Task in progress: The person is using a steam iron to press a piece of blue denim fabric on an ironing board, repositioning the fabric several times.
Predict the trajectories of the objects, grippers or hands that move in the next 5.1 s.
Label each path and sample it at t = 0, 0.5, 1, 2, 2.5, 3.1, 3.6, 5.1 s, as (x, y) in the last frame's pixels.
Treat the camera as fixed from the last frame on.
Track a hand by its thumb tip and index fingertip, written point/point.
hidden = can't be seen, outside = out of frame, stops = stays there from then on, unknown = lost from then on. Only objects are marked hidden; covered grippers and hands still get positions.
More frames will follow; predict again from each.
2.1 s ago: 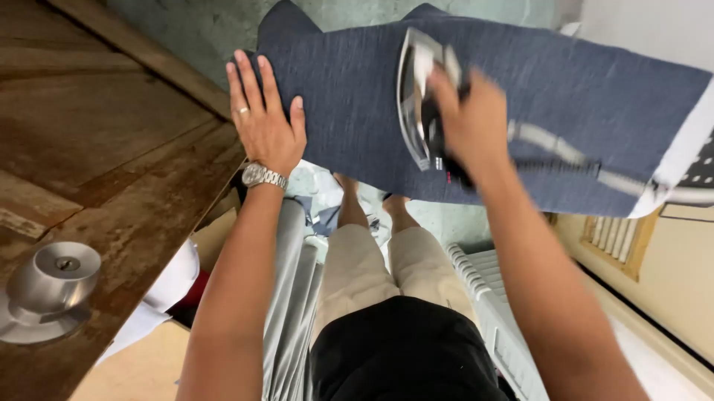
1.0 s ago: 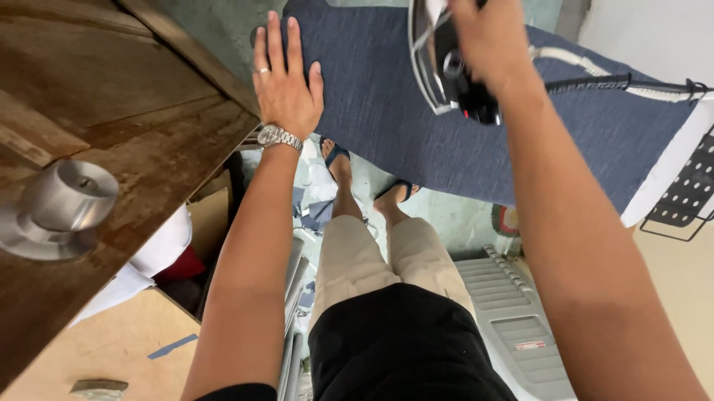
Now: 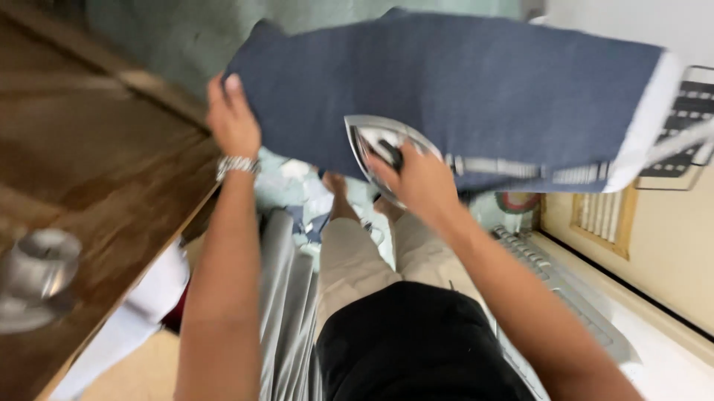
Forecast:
steam iron: (393, 156) (519, 72) (506, 164) (649, 101) (665, 193) outside outside outside
left hand: (229, 79)/(227, 72) (251, 59)/(217, 27) (417, 63)/(406, 18) (408, 71)/(396, 24) (522, 129)/(538, 88) (551, 174)/(565, 142) (286, 133)/(248, 122) (320, 142)/(279, 114)
right hand: (369, 161)/(398, 159) (508, 36)/(514, 67) (486, 162)/(492, 175) (659, 59)/(646, 92) (668, 171)/(650, 186) outside outside (566, 149)/(602, 123)

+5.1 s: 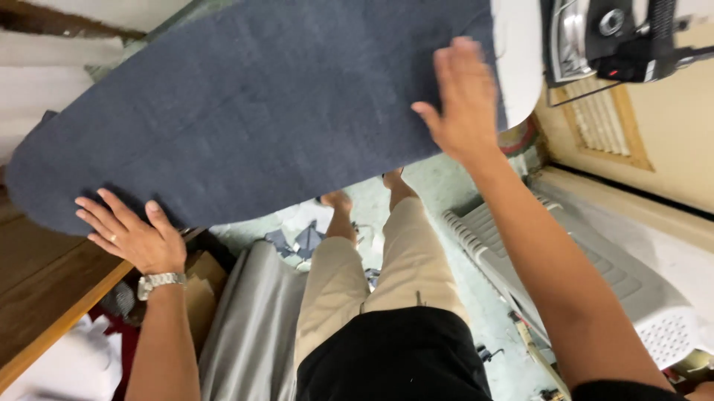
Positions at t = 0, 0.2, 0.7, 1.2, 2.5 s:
steam iron: (602, 28) (602, 28) (641, 31) (491, 15) (464, 99)
left hand: (144, 207)/(95, 197) (165, 199)/(115, 185) (402, 117)/(391, 71) (366, 119)/(340, 74) (110, 176)/(67, 172)
right hand: (424, 102)/(451, 53) (535, 43)/(557, 13) outside/(652, 23) outside/(498, 10) (457, 66)/(471, 95)

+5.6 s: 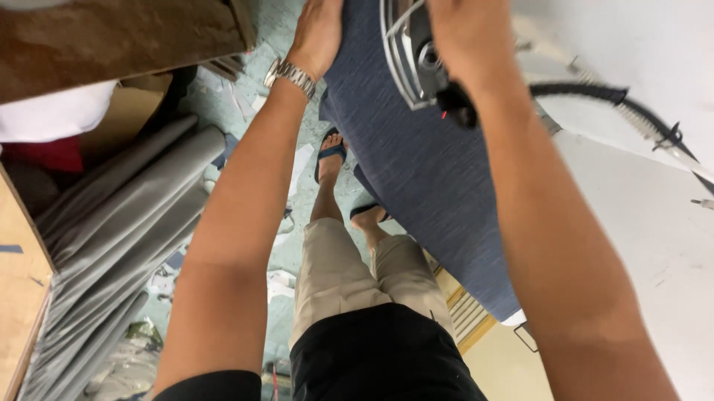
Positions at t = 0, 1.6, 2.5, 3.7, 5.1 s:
steam iron: (422, 53) (519, 142) (535, 205) hidden (556, 318)
right hand: outside/(438, 39) (536, 117)/(534, 120) (566, 188)/(544, 216) unknown

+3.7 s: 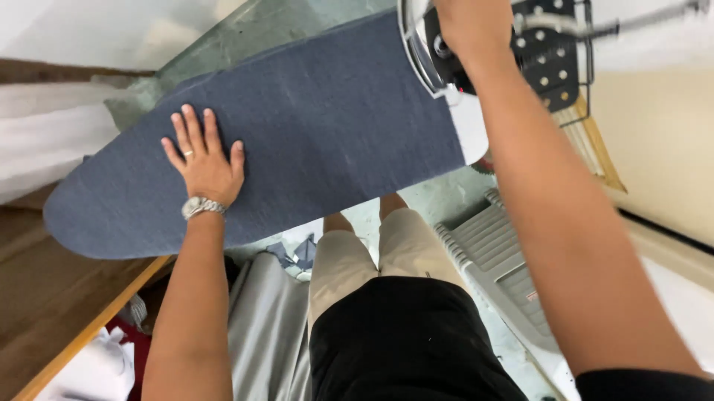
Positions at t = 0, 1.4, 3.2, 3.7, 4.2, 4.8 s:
steam iron: hidden (541, 75) (541, 75) (541, 75) (541, 75) (561, 65)
blue denim fabric: (273, 145) (285, 141) (281, 164) (274, 182) stops
left hand: (237, 143)/(205, 110) (88, 229)/(69, 236) unknown

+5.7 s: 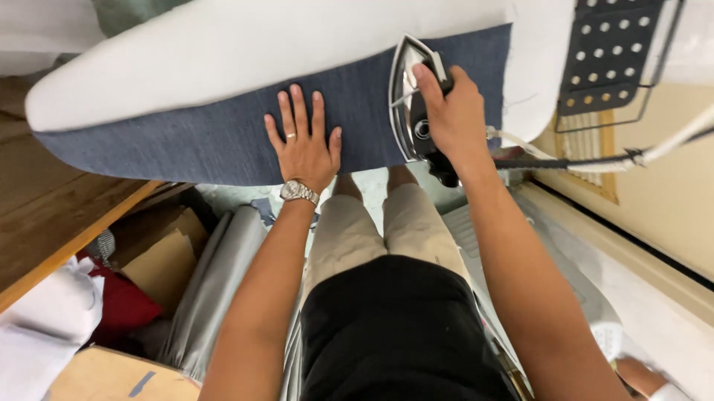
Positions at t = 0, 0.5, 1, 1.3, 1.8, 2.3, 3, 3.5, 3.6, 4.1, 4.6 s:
steam iron: (422, 109) (394, 108) (413, 93) (444, 159) (496, 107) (390, 106) (263, 150) (372, 143) (409, 132) (454, 107) (617, 65)
left hand: (339, 130)/(318, 96) (336, 131)/(317, 97) (338, 135)/(318, 101) (339, 134)/(319, 99) (335, 134)/(313, 100) (262, 140)/(228, 118) (125, 143)/(104, 136) (117, 135)/(71, 136) (116, 139)/(68, 139) (283, 119)/(239, 91) (278, 131)/(235, 100)
right hand: (413, 78)/(436, 103) (377, 76)/(397, 95) (399, 52)/(421, 78) (431, 135)/(451, 149) (486, 74)/(503, 101) (353, 130)/(388, 111) (212, 190)/(252, 163) (336, 172)/(367, 149) (380, 159)/(411, 145) (436, 99)/(463, 98) (643, 5)/(640, 54)

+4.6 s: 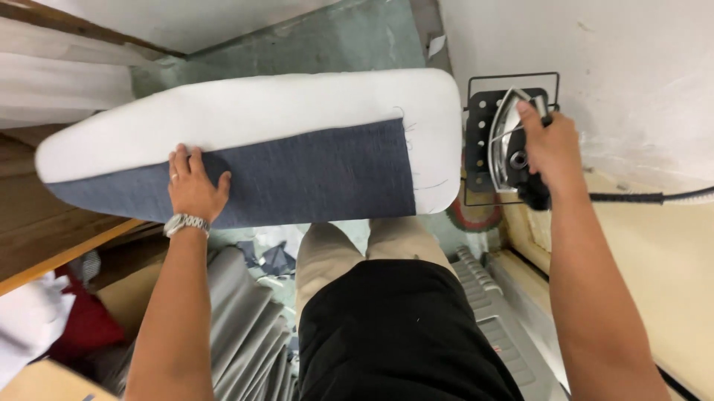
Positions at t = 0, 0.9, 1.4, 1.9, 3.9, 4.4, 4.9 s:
steam iron: (519, 147) (521, 142) (521, 142) (521, 142) hidden (220, 157) (204, 145)
blue denim fabric: (257, 180) (281, 190) (278, 154) (263, 125) (313, 149) stops
left hand: (230, 177)/(196, 150) (188, 192)/(175, 182) (31, 149)/(15, 150) (119, 124)/(75, 85) (124, 187)/(84, 172) (118, 165)/(87, 139) (120, 164)/(90, 139)
right hand: (515, 103)/(525, 140) (364, 147)/(368, 143) (471, 70)/(472, 78) (339, 153)/(366, 118) unknown

